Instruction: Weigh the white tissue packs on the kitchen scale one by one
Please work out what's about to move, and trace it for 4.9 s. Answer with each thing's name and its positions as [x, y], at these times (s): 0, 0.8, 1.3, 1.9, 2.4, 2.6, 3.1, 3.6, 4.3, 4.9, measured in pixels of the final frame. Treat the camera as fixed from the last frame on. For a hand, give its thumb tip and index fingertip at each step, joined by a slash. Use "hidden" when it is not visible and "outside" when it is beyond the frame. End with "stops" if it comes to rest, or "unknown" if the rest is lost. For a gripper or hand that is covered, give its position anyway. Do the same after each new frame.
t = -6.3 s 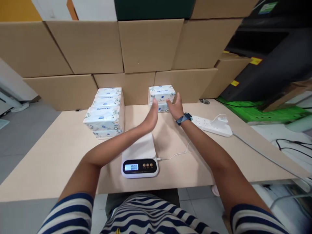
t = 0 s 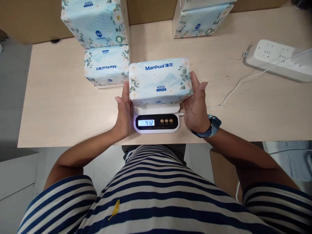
left hand: [107, 90]/[117, 74] [113, 95]/[127, 73] [107, 89]/[123, 75] [107, 91]/[126, 76] [107, 90]/[123, 75] [108, 91]/[124, 75] [107, 92]/[123, 75] [107, 93]/[123, 75] [107, 96]/[117, 79] [123, 116]/[124, 77]
right hand: [208, 82]/[188, 64] [207, 83]/[190, 62] [203, 82]/[188, 66] [199, 81]/[187, 66] [202, 79]/[187, 67] [203, 79]/[188, 67] [201, 80]/[188, 65] [200, 81]/[191, 66] [200, 84]/[203, 63] [182, 107]/[193, 67]

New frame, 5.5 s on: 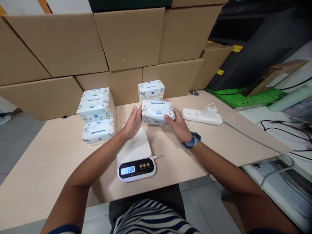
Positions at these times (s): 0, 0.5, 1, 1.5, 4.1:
white floral tissue pack: [157, 112] [154, 111] [153, 108] [153, 107] [154, 111]
white floral tissue pack: [99, 131] [99, 131] [99, 131] [99, 131] [85, 135]
left hand: [136, 102]/[151, 102] [140, 102]/[151, 103] [147, 103]/[143, 104] [159, 113]/[153, 104] [53, 162]/[66, 128]
right hand: [164, 113]/[168, 104] [158, 110]/[158, 105] [157, 108]/[161, 100] [154, 115]/[154, 104] [121, 140]/[114, 115]

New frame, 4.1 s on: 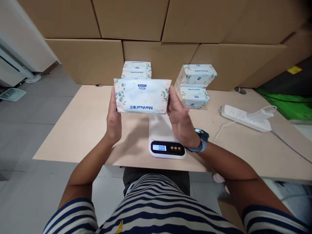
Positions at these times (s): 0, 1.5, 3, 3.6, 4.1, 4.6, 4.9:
white floral tissue pack: [142, 96] [170, 114] [175, 115] [178, 116] stops
left hand: [113, 113]/[119, 86] [153, 124]/[149, 110] [149, 121]/[150, 125] [140, 125]/[141, 104] [141, 124]/[145, 107] unknown
right hand: [180, 110]/[167, 85] [204, 113]/[189, 100] [201, 115]/[186, 107] [203, 115]/[194, 104] [201, 116]/[194, 104] [197, 118]/[189, 105] [203, 117]/[191, 105]

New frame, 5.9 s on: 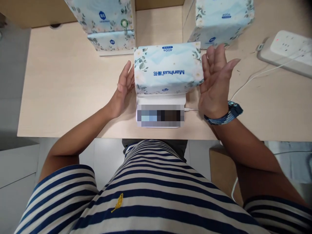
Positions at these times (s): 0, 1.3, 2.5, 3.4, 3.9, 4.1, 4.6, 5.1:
white floral tissue pack: [168, 69] [168, 69] hidden outside outside stops
white floral tissue pack: [101, 13] [101, 13] [101, 13] [101, 13] [101, 13] [101, 13] [161, 3] [163, 71]
left hand: [119, 86]/[134, 64] [113, 89]/[126, 56] unknown
right hand: [235, 59]/[211, 40] [224, 73]/[209, 45] unknown

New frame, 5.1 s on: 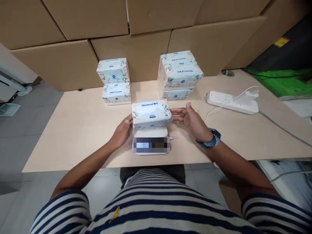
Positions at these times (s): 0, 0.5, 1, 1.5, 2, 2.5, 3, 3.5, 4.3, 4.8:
white floral tissue pack: [152, 114] [150, 114] [151, 114] [152, 113] [152, 113] [152, 113] [152, 113] [162, 108] [180, 101] [177, 99]
left hand: [127, 118]/[136, 113] [128, 121]/[137, 115] [126, 119]/[139, 115] [125, 121]/[131, 109] [122, 123]/[132, 109] [121, 124]/[129, 109] [116, 123]/[121, 105] [149, 155]/[136, 104] [116, 112]/[112, 99] [112, 110]/[111, 102]
right hand: [189, 98]/[169, 110] [183, 103]/[170, 112] [184, 104]/[171, 113] [190, 110]/[183, 100] [193, 110]/[183, 99] [194, 110]/[187, 98] [196, 110]/[191, 98] [189, 131]/[191, 97] [183, 111]/[180, 103] [180, 106]/[176, 100]

